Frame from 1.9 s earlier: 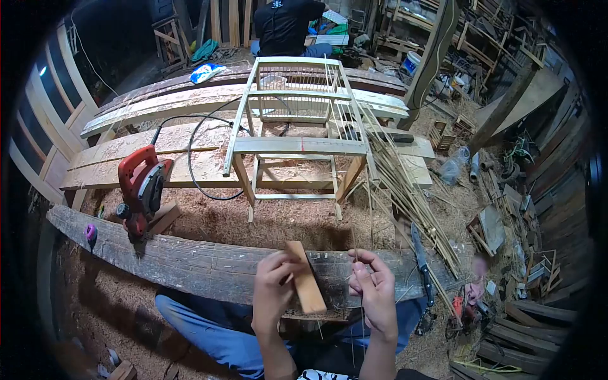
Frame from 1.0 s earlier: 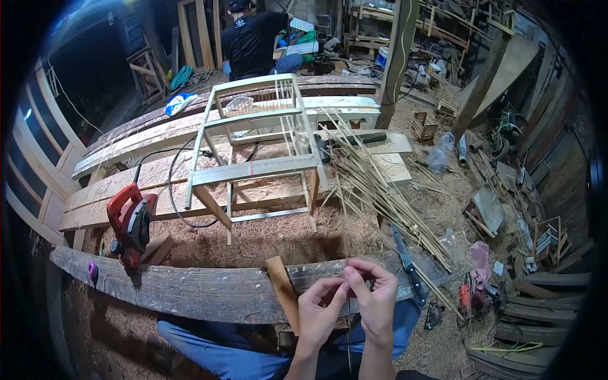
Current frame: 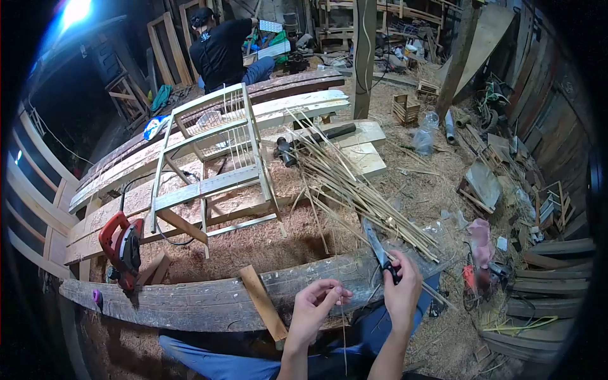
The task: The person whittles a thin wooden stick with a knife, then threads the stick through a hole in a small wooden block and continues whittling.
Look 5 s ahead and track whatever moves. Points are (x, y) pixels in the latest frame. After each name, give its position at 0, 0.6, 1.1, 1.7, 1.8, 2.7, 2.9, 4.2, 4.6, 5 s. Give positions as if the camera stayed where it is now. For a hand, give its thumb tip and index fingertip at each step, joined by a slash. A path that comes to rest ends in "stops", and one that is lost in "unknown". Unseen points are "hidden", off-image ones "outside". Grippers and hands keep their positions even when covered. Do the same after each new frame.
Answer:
knife with black handle: (384, 260) (321, 269) (286, 287) (285, 303) (286, 307) (267, 303) (288, 278) (268, 309) (293, 276) (290, 279)
thin wooden stick: (342, 299) (299, 298) (262, 289) (272, 300) (278, 299) (262, 294) (266, 298) (281, 295) (272, 301) (273, 300)
left hand: (338, 286)/(342, 282) (292, 283)/(295, 280) (254, 285)/(260, 278) (263, 306)/(272, 296) (269, 305)/(275, 296) (252, 306)/(261, 285) (256, 307)/(264, 288) (272, 313)/(280, 290) (264, 311)/(270, 285) (264, 310)/(273, 286)
right hand: (387, 272)/(394, 253) (325, 285)/(334, 257) (286, 297)/(280, 286) (289, 310)/(286, 300) (288, 313)/(287, 302) (278, 308)/(265, 297) (300, 285)/(293, 277) (272, 308)/(277, 304) (292, 287)/(293, 280) (289, 287)/(290, 282)

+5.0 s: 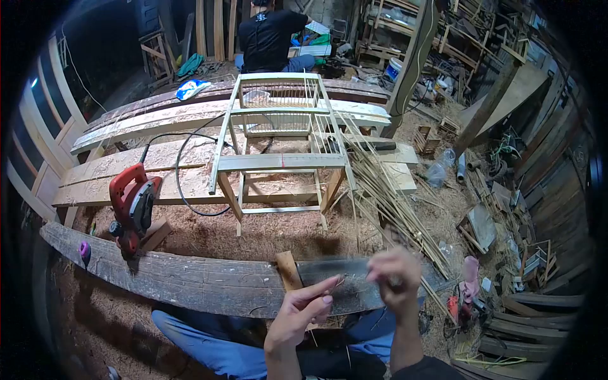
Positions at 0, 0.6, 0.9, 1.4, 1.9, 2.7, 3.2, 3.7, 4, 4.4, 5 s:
knife with black handle: (356, 267) (367, 252) (366, 252) (350, 267) (329, 292) (345, 270) (318, 292) (333, 281) (352, 254) (312, 287) (311, 284)
thin wooden stick: (335, 286) (333, 286) (333, 285) (330, 284) (334, 283) (329, 282) (322, 278) (317, 273) (307, 283) (311, 276) (314, 274)
left hand: (327, 295)/(335, 273) (328, 296)/(337, 271) (326, 286)/(335, 274) (326, 287)/(333, 269) (327, 288)/(334, 269) (323, 284)/(332, 279) (311, 291)/(316, 272) (312, 288)/(317, 269) (299, 288)/(306, 275) (303, 289)/(309, 276) (309, 294)/(311, 274)
right hand: (362, 273)/(369, 267) (370, 266)/(374, 259) (370, 264)/(375, 256) (354, 273)/(357, 266) (350, 290)/(348, 287) (364, 262)/(370, 259) (326, 296)/(331, 287) (335, 288)/(347, 274) (362, 261)/(367, 257) (316, 292)/(326, 284) (320, 288)/(327, 281)

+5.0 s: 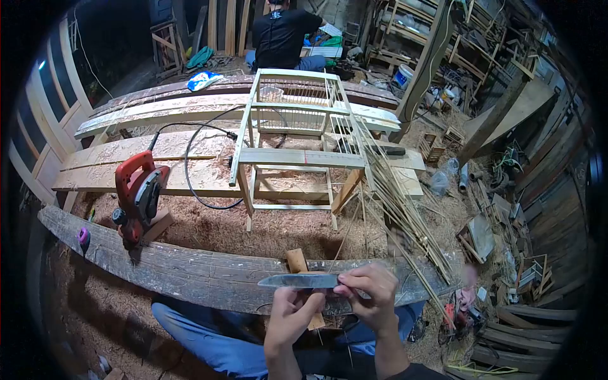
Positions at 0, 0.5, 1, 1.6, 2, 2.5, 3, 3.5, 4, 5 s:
knife with black handle: (327, 281) (339, 274) (374, 261) (350, 277) (334, 289) (375, 253) (334, 288) (353, 283) (410, 238) (335, 294)
thin wooden stick: (329, 272) (326, 284) (331, 283) (338, 286) (343, 275) (333, 284) (339, 277) (341, 290) (319, 290) (340, 281)
left hand: (323, 292)/(326, 272) (330, 287)/(333, 276) (330, 285)/(333, 271) (337, 287)/(341, 273) (332, 287)/(337, 270) (326, 291)/(330, 272) (333, 289)/(334, 274) (339, 289)/(343, 281) (312, 292)/(319, 280) (331, 294)/(337, 277)
right hand: (335, 286)/(343, 279) (344, 278)/(353, 273) (378, 266)/(384, 265) (353, 282)/(364, 273) (340, 295)/(349, 282) (381, 262)/(386, 259) (339, 294)/(349, 282) (355, 287)/(366, 276) (412, 244)/(420, 243) (333, 303)/(351, 288)

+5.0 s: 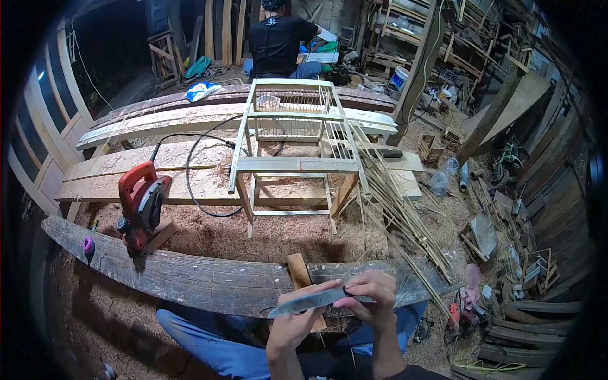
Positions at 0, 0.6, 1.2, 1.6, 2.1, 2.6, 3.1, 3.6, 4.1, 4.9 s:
knife with black handle: (333, 295) (343, 287) (347, 286) (328, 295) (338, 289) (399, 243) (333, 297) (334, 296) (347, 294) (351, 282)
thin wooden stick: (337, 282) (337, 279) (327, 277) (330, 284) (333, 284) (315, 292) (330, 280) (338, 286) (340, 281) (336, 276)
left hand: (329, 295)/(335, 279) (328, 293)/(333, 280) (319, 292)/(324, 276) (327, 294)/(328, 285) (333, 294)/(331, 290) (314, 294)/(317, 288) (326, 286)/(328, 281) (336, 298)/(337, 284) (334, 294)/(336, 281) (331, 291)/(333, 275)
right hand: (332, 304)/(349, 289) (340, 296)/(359, 281) (342, 293)/(361, 282) (327, 302)/(345, 289) (336, 296)/(356, 282) (393, 247)/(407, 249) (331, 306)/(348, 291) (335, 302)/(351, 289) (348, 296)/(365, 285) (349, 287)/(367, 277)

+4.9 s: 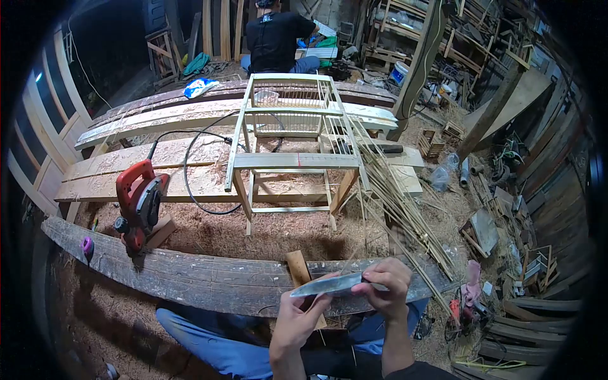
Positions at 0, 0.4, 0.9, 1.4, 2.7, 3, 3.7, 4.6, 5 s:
knife with black handle: (351, 280) (384, 266) (334, 288) (336, 289) (381, 249) (376, 269) (351, 279) (391, 272) (392, 272)
thin wooden stick: (336, 275) (315, 282) (334, 275) (335, 277) (332, 285) (323, 276) (344, 272) (341, 276) (349, 277)
left hand: (331, 291)/(333, 274) (312, 286)/(317, 268) (324, 289)/(329, 273) (325, 291)/(329, 275) (323, 298)/(328, 282) (320, 285)/(322, 264) (335, 288)/(338, 270) (342, 276)/(345, 271) (350, 280)/(351, 275)
right hand: (349, 285)/(367, 276) (378, 270)/(396, 266) (331, 296)/(350, 284) (333, 298)/(351, 284) (375, 261)/(393, 256) (379, 270)/(393, 266) (346, 287)/(366, 276) (394, 282)/(401, 278) (368, 268)/(374, 262)

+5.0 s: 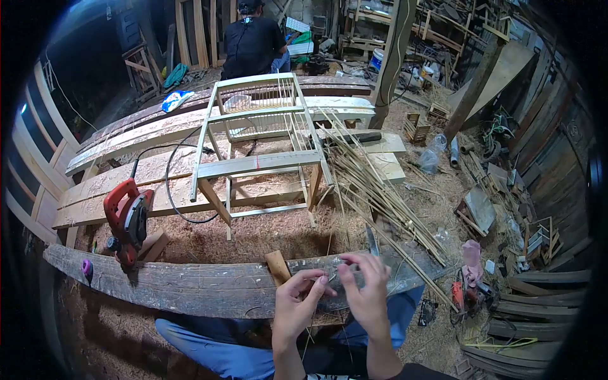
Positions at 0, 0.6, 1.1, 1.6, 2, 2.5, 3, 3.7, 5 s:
small flat wooden block: (282, 275) (282, 275) (289, 276) (270, 273) (263, 270) (263, 268) (289, 269) (291, 265) (283, 271)
thin wooden stick: (324, 274) (327, 271) (308, 274) (311, 279) (312, 276) (313, 276) (313, 275) (313, 271) (299, 273)
left hand: (324, 277)/(326, 272) (287, 285)/(265, 269) (300, 287)/(282, 268) (277, 269)/(269, 258) (273, 268)/(262, 254) (273, 268)/(263, 255) (295, 278)/(290, 260) (302, 278)/(301, 260) (293, 276)/(291, 260)
right hand: (342, 264)/(349, 256) (316, 259)/(314, 254) (311, 277)/(309, 269) (319, 281)/(317, 272) (320, 278)/(318, 272) (321, 279)/(319, 272) (321, 280)/(323, 273) (321, 274)/(325, 268) (302, 277)/(310, 275)

